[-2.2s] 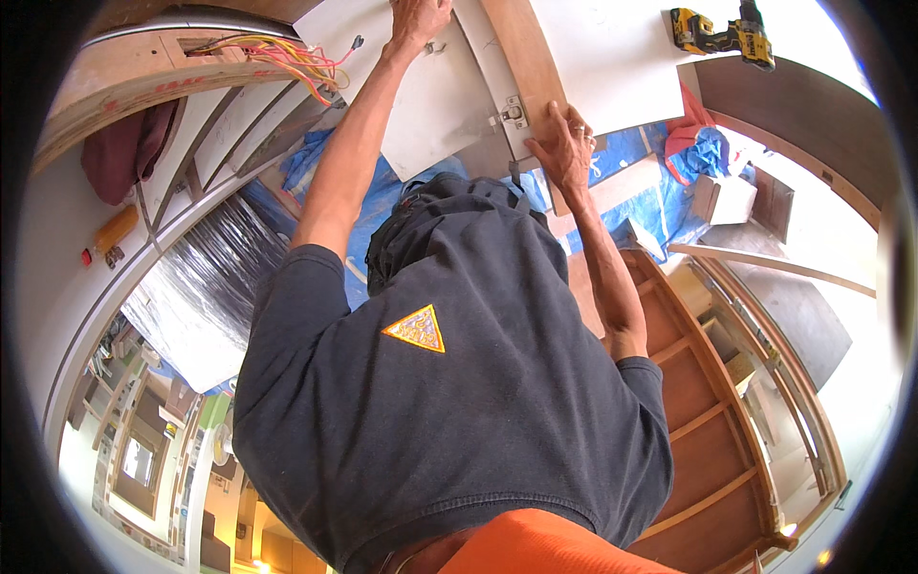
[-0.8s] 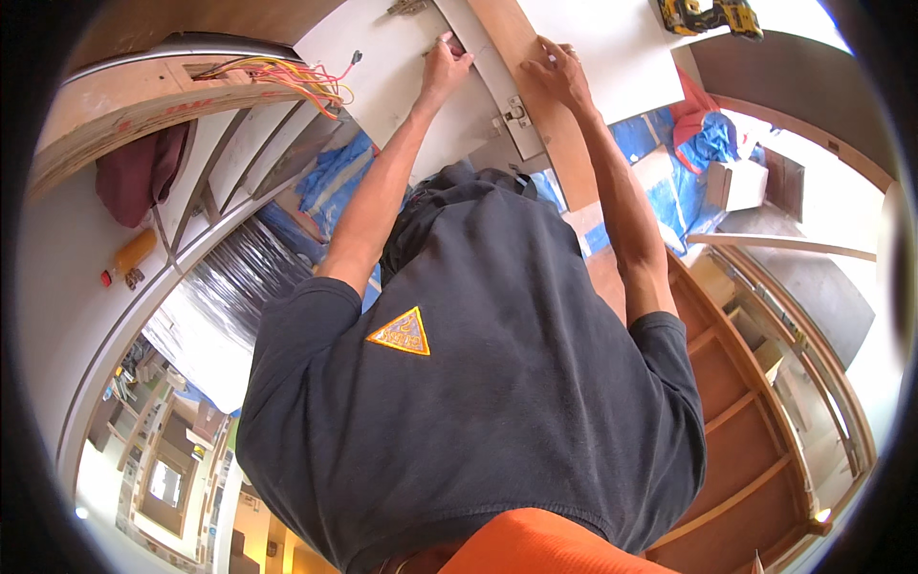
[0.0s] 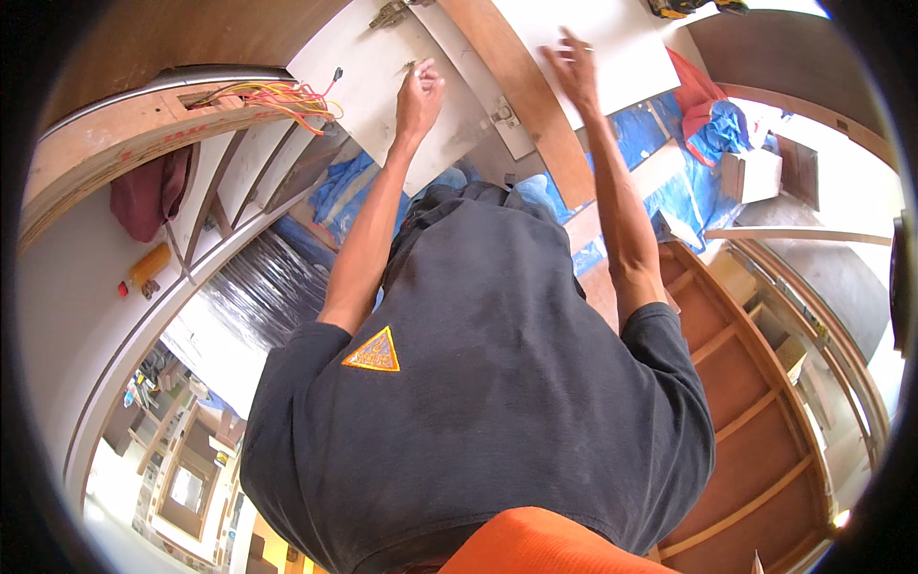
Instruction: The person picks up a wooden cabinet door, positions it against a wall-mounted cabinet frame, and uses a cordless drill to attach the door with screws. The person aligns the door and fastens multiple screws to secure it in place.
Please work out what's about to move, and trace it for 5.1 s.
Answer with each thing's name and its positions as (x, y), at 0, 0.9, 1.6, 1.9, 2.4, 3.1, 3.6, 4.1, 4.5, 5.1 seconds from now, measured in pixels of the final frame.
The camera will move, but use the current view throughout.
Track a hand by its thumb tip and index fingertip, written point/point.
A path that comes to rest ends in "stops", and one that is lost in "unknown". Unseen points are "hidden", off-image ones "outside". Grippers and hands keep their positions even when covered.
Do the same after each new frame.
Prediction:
yellow and black cordless drill: (696, 4) outside (727, 24) (563, 30) (347, 94) (354, 77) (344, 37) (368, 27) (374, 21) (364, 21)
small metal screw: hidden hidden hidden hidden (437, 44) (440, 35) (442, 4) (445, 4) (442, 3) (423, 5)
left hand: (441, 83)/(428, 66) (420, 62)/(416, 58) (444, 50)/(447, 47) (444, 36)/(456, 37) (417, 47)/(434, 48) (434, 32)/(453, 35) (451, 5)/outside (456, 1)/outside (456, 1)/outside (478, 9)/(485, 8)
right hand: (548, 52)/(568, 32) outside (719, 41)/(721, 27) (611, 100)/(616, 74) (521, 122)/(526, 95) (508, 103)/(518, 85) (487, 34)/(493, 25) (492, 21)/(495, 11) (491, 14)/(490, 4) (483, 10)/(484, 4)

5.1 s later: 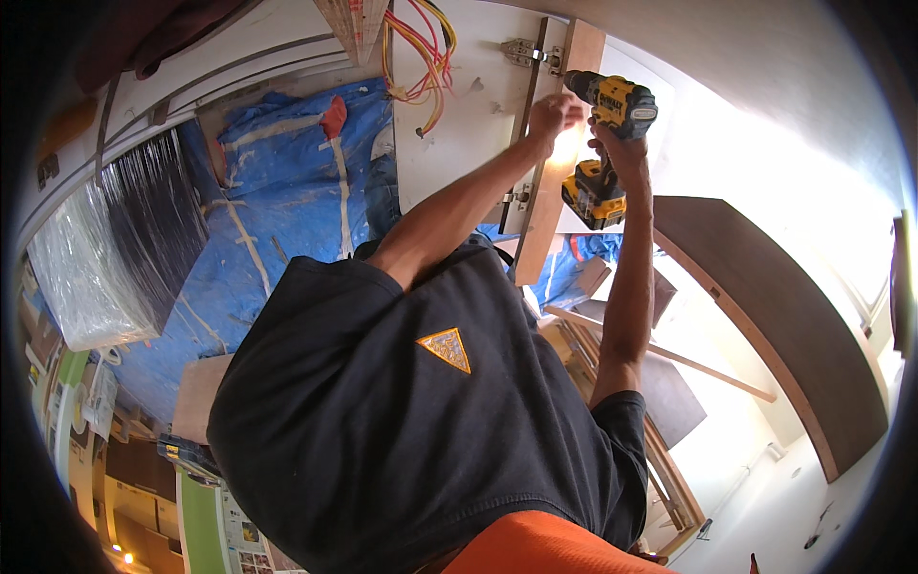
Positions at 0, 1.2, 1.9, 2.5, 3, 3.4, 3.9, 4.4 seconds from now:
left hand: (570, 100)/(575, 103) (577, 136)/(590, 118) (588, 137)/(598, 134) (588, 138)/(597, 130) (595, 136)/(601, 130) (594, 141)/(602, 134) (588, 136)/(597, 130) (596, 133)/(608, 122)

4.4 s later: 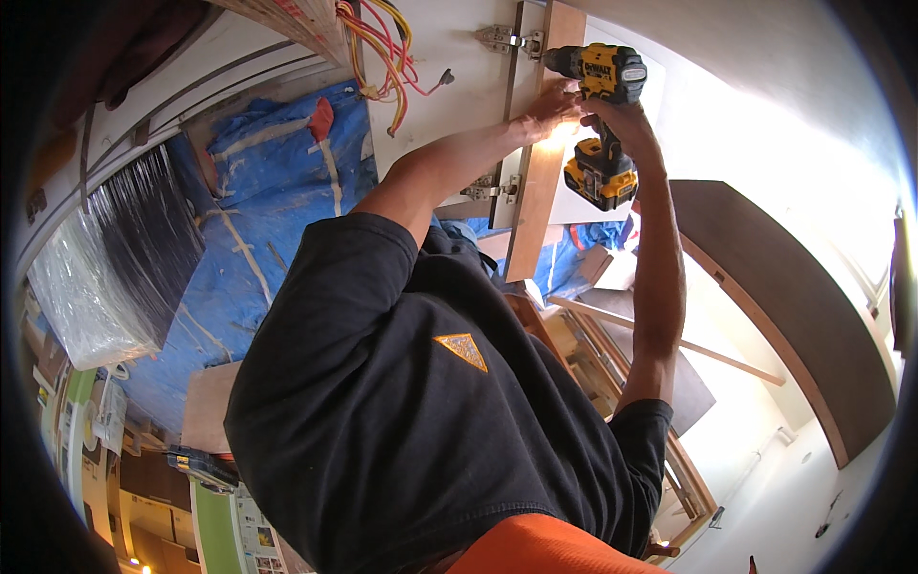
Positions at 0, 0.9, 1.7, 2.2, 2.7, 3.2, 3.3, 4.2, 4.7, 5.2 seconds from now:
yellow and black cordless drill: (604, 105) (615, 133) (590, 286) (612, 245) (623, 215) (613, 182) (610, 167) (613, 118) (608, 114) (606, 112)
left hand: (579, 113)/(592, 100) (571, 102)/(585, 104) (567, 113)/(564, 107) (546, 130)/(559, 117) (555, 130)/(563, 119) (509, 51)/(516, 32) (518, 58)/(521, 36) (569, 161)/(588, 151) (555, 166)/(565, 163) (563, 160)/(586, 145)
right hand: (581, 101)/(583, 95) (601, 125)/(602, 114) (585, 276)/(589, 264) (607, 240)/(612, 223) (613, 208)/(617, 191) (600, 173)/(602, 165) (595, 157)/(596, 149) (594, 109)/(597, 101) (589, 109)/(590, 99) (587, 106)/(587, 98)

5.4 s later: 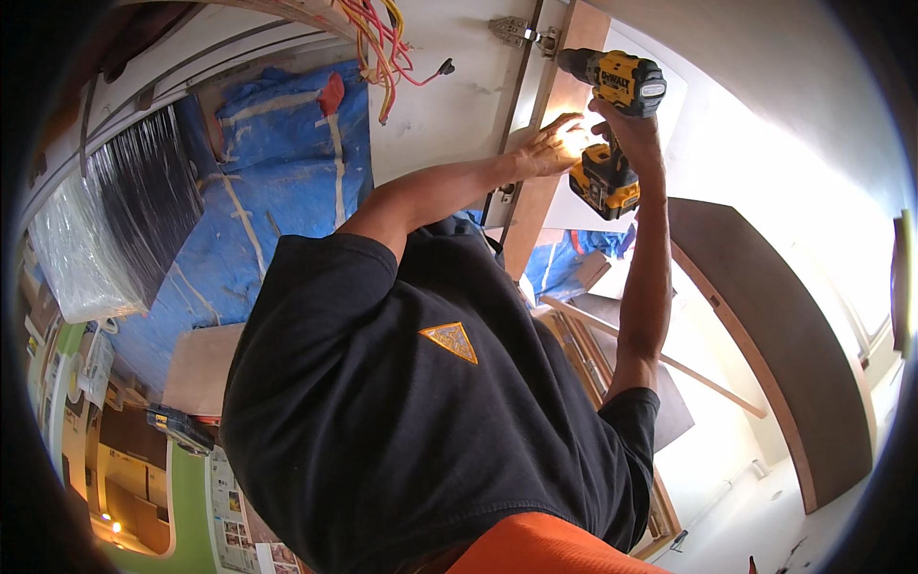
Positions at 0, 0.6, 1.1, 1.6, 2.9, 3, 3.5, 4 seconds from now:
yellow and black cordless drill: (617, 112) (619, 110) (615, 111) (637, 138) (597, 191) (592, 192) (588, 190) (598, 194)
left hand: (569, 157)/(595, 145) (567, 159)/(582, 150) (571, 156)/(581, 149) (571, 157)/(578, 148) (475, 74)/(475, 67) (475, 73)/(474, 68) (494, 64)/(494, 61) (527, 68)/(537, 69)
right hand: (595, 105)/(597, 97) (594, 103)/(598, 102) (591, 106)/(593, 102) (619, 122)/(623, 114) (582, 182)/(588, 166) (580, 183)/(586, 167) (573, 183)/(581, 168) (582, 184)/(592, 169)

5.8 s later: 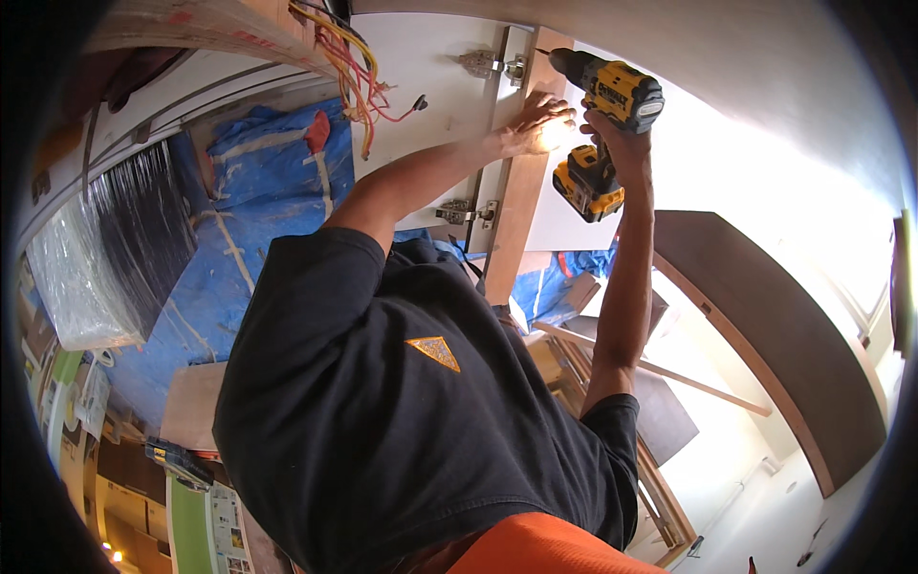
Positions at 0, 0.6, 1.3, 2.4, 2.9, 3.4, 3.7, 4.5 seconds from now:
yellow and black cordless drill: (608, 122) (603, 101) (601, 96) (602, 92) (595, 89) (612, 105) (631, 144) (601, 221)
left hand: (569, 140)/(573, 125) (567, 139)/(576, 118) (562, 149)/(576, 112) (561, 117)/(576, 115) (574, 122)/(580, 115) (562, 134)/(570, 120) (545, 96)/(551, 101) (530, 87)/(531, 90)
right hand: (591, 115)/(594, 103) (583, 96)/(584, 87) (581, 92)/(583, 85) (580, 91)/(582, 89) (574, 89)/(577, 83) (592, 104)/(592, 91) (612, 139)/(611, 125) (586, 210)/(593, 193)

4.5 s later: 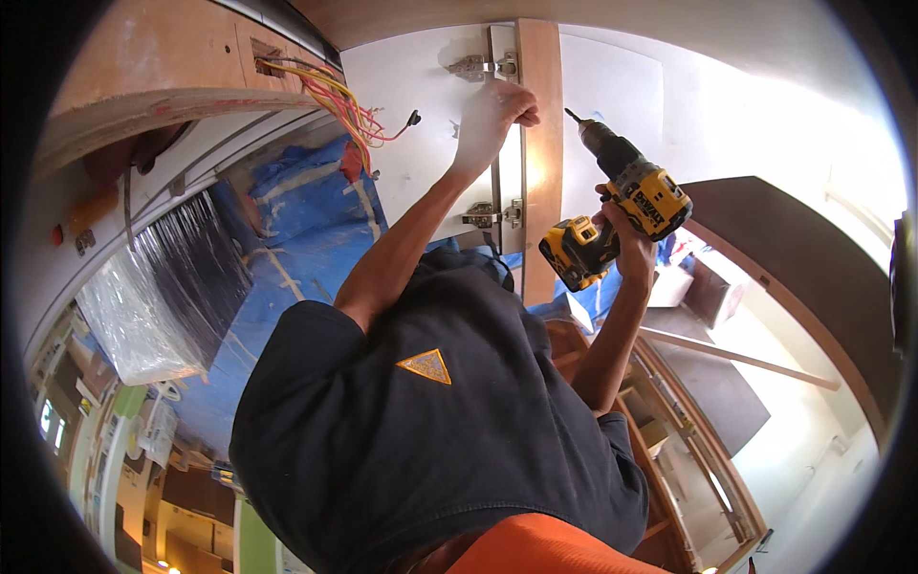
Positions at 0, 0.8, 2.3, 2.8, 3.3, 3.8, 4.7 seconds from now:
yellow and black cordless drill: (624, 215) (592, 238) (589, 235) (609, 195) (603, 103) (599, 87) (602, 71)
small metal screw: hidden hidden (534, 130) (545, 95) (524, 54) (517, 54) hidden
left hand: (523, 95)/(526, 98) (497, 109)/(510, 103) (516, 114)/(526, 117) (529, 88)/(545, 93) (524, 53)/(538, 47) (524, 49)/(535, 43) (590, 132)/(597, 121)
right hand: (606, 206)/(611, 188) (579, 234)/(587, 215) (571, 233)/(581, 209) (590, 189)/(597, 169) (583, 101)/(584, 91) (576, 87)/(580, 81) (575, 80)/(581, 77)

